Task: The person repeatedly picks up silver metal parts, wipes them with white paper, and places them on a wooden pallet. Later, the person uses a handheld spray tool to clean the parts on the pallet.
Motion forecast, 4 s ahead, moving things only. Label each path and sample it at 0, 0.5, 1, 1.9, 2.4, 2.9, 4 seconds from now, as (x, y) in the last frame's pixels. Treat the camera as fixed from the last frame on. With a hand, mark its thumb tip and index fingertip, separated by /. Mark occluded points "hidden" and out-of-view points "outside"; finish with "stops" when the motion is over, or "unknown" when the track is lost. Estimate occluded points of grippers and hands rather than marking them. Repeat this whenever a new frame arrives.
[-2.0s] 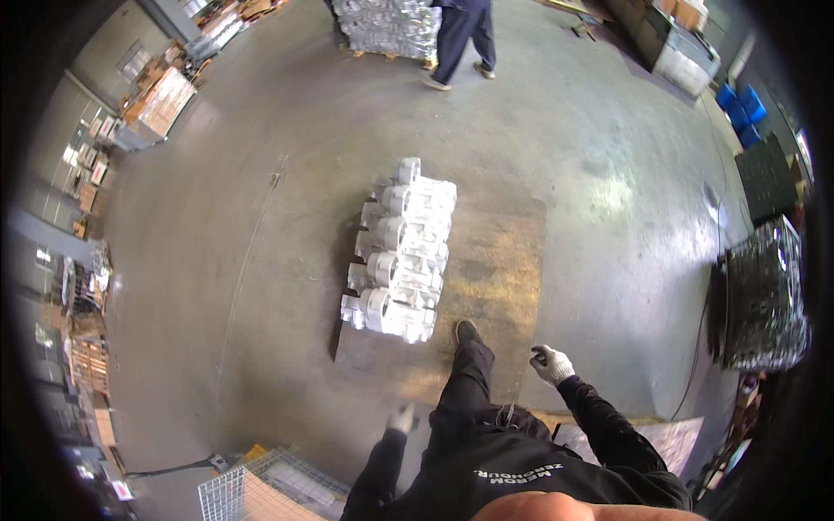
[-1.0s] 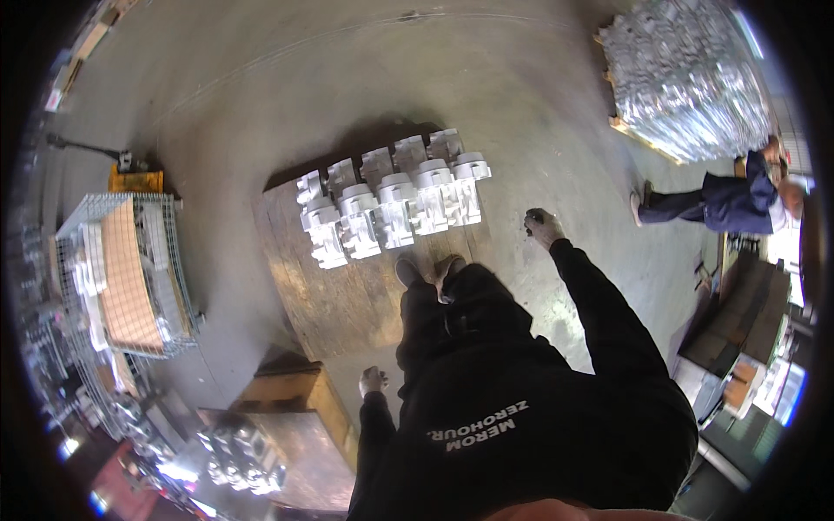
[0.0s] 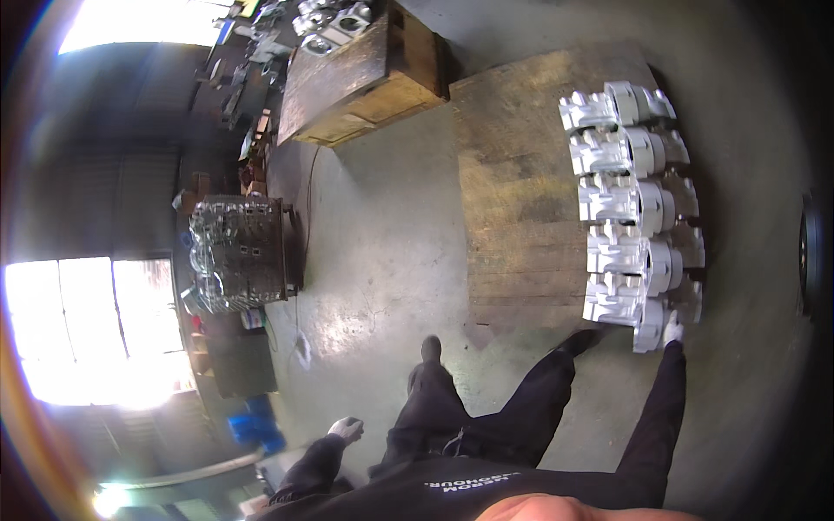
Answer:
silver cast metal part: (635, 305) (599, 352) (475, 362) (316, 140) (282, 112) (284, 119) (288, 116)
left hand: (360, 423)/(360, 426) (377, 460)/(379, 464) (325, 345)/(330, 345) (276, 142)/(288, 141) (260, 109)/(266, 113) (257, 123)/(259, 123) (375, 98)/(380, 101)
right hand: (672, 309)/(671, 324) (636, 352)/(645, 358) (481, 378)/(490, 375) (302, 127)/(309, 132) (269, 104)/(272, 100) (301, 113)/(306, 114) (402, 260)/(416, 272)

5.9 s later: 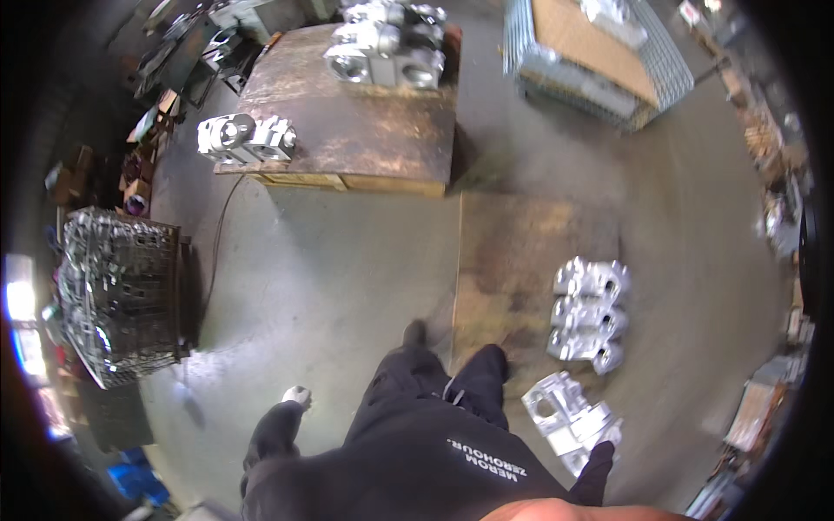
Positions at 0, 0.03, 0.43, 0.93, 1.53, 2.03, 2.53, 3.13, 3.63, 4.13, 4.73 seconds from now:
silver cast metal part: (571, 419) (570, 418) (478, 257) (368, 140) (333, 130) stops
orange air spray gun with long nozzle and hose: (272, 39) (272, 39) (272, 39) (272, 39) (272, 39) (272, 39) (272, 39) (272, 39) (254, 143) (98, 289) (192, 227)
left hand: (311, 392)/(312, 395) (308, 384)/(309, 386) (282, 304)/(284, 306) (284, 366)/(287, 370) (190, 284)/(192, 286) (178, 185)/(181, 187) (221, 116)/(221, 117) (270, 71)/(269, 69) (182, 129)/(186, 135) (141, 190)/(146, 193) (198, 132)/(201, 132)
right hand: (619, 413)/(611, 423) (621, 409)/(613, 420) (529, 260)/(527, 260) (402, 112)/(405, 118) (302, 121)/(315, 106) (213, 126)/(219, 118) (226, 126)/(228, 131) (227, 123)/(232, 124) (179, 103)/(188, 112) (85, 267)/(82, 270) (147, 197)/(153, 204)

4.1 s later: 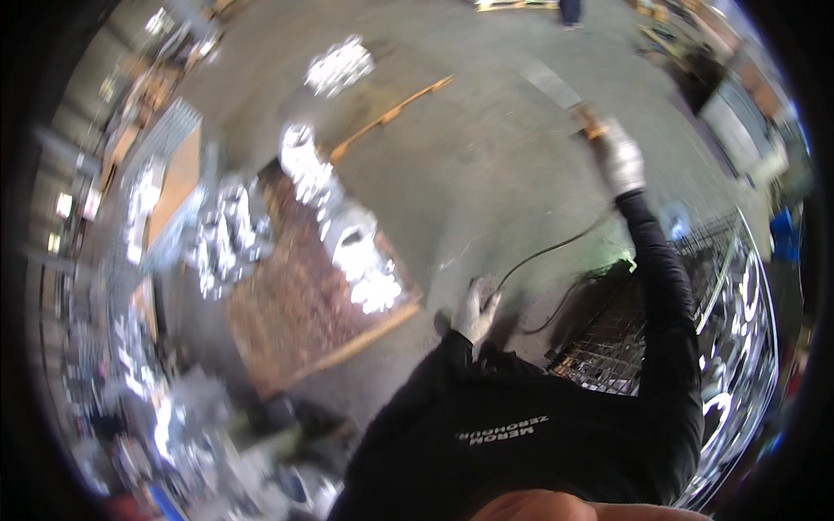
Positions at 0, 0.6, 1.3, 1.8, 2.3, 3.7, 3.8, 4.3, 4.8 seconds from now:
orange air spray gun with long nozzle and hose: (590, 126) (503, 289) (492, 277) (489, 308) (479, 308) (474, 309) (486, 300) (480, 293) (453, 284)
left hand: (495, 296)/(489, 281) (397, 362)/(396, 360) (350, 244)/(331, 232) (358, 228)/(339, 219) (351, 234)/(337, 217) stops
right hand: (595, 134)/(596, 120) (489, 271)/(487, 256) (484, 255)/(489, 263) (479, 277)/(489, 291) (465, 269)/(478, 281) (463, 274)/(477, 280) (471, 270)/(481, 279) (466, 253)/(476, 269) (440, 234)/(451, 251)

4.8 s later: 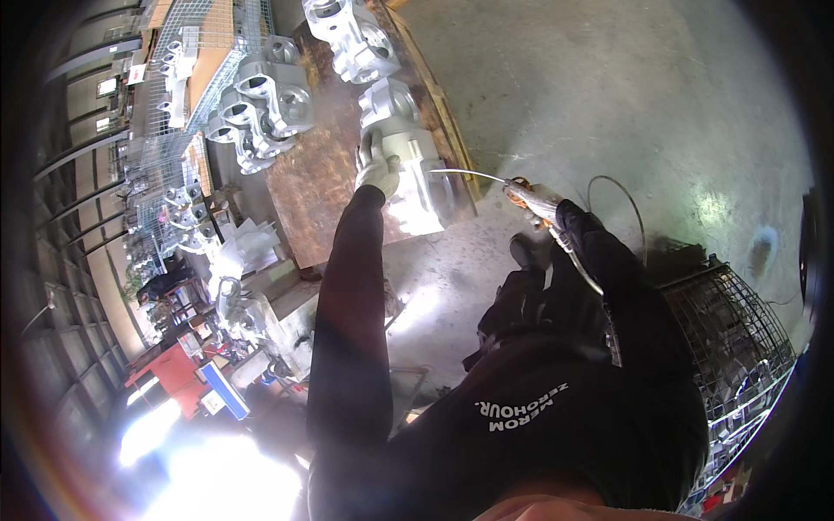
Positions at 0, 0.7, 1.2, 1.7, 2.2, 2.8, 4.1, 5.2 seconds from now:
silver cast metal part: (405, 156) (409, 152) (409, 151) (399, 151) (405, 155) (394, 143) (402, 145) (406, 142)
orange air spray gun with long nozzle and hose: (520, 191) (528, 195) (517, 169) (543, 197) (529, 164) (476, 155) (510, 141) (498, 145)
left hand: (393, 157)/(375, 129) (389, 162)/(371, 134) (389, 162)/(372, 133) (396, 157)/(378, 131) (385, 131)/(365, 128) (394, 131)/(374, 120) (379, 134)/(373, 129) (376, 140)/(371, 135)
right hand: (510, 181)/(517, 204) (517, 185)/(521, 205) (507, 162)/(517, 178) (535, 197)/(532, 194) (520, 155)/(522, 164) (476, 163)/(486, 151) (500, 132)/(499, 153) (487, 138)/(493, 155)

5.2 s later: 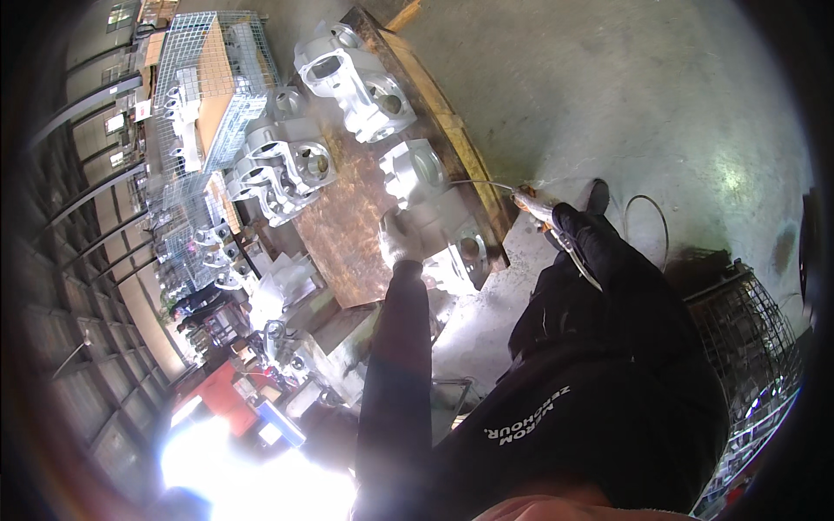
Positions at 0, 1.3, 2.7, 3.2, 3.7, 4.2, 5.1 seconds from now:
silver cast metal part: (435, 216) (430, 217) (430, 213) (431, 213) (427, 217) (418, 221) (417, 230)
orange air spray gun with long nozzle and hose: (526, 198) (518, 160) (506, 133) (500, 144) (527, 142) (510, 164) (536, 125)
left hand: (405, 217)/(399, 210) (409, 214)/(400, 206) (409, 221)/(400, 213) (409, 220)/(399, 212) (411, 218)/(401, 208) (410, 216)/(386, 210) (410, 234)/(429, 221)
right hand: (515, 192)/(521, 209) (505, 156)/(517, 174) (494, 134)/(508, 147) (494, 153)/(501, 150) (515, 152)/(519, 150) (500, 161)/(511, 160) (527, 138)/(526, 121)

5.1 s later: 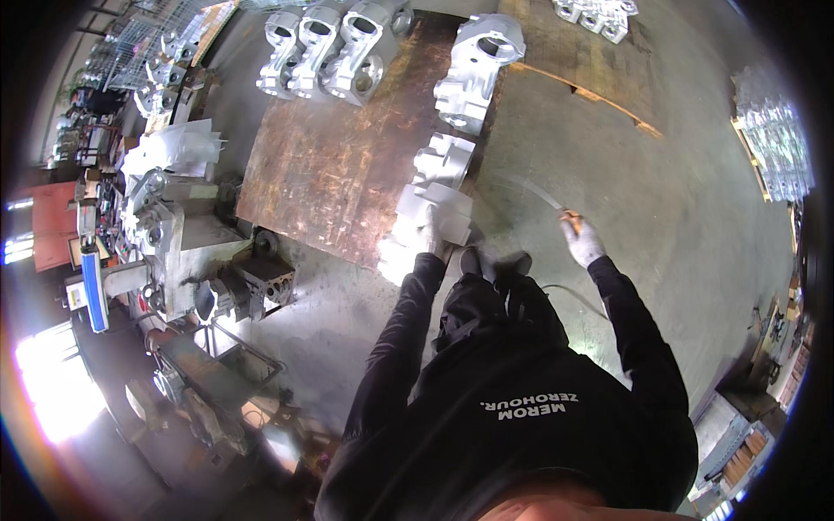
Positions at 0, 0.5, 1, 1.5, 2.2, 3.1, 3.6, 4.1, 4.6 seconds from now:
silver cast metal part: (429, 208) (421, 229) (433, 232) stops
orange air spray gun with long nozzle and hose: (572, 220) (589, 277) (530, 294) (513, 305) (518, 314) (506, 303) (567, 307) (565, 312) (560, 299)
left hand: (429, 207)/(438, 210) (403, 247)/(395, 240) (417, 280)/(413, 224) (415, 274)/(414, 217) (417, 275)/(418, 216) (427, 255)/(435, 220) (431, 252)/(445, 227) (418, 258)/(428, 231) (416, 267)/(429, 240)
right hand: (563, 222)/(565, 212) (580, 277)/(572, 280) (527, 295)/(520, 303) (510, 300)/(506, 315) (516, 317)/(520, 306) (498, 306)/(500, 299) (557, 310)/(560, 303) (562, 309)/(556, 319) (558, 291)/(557, 307)

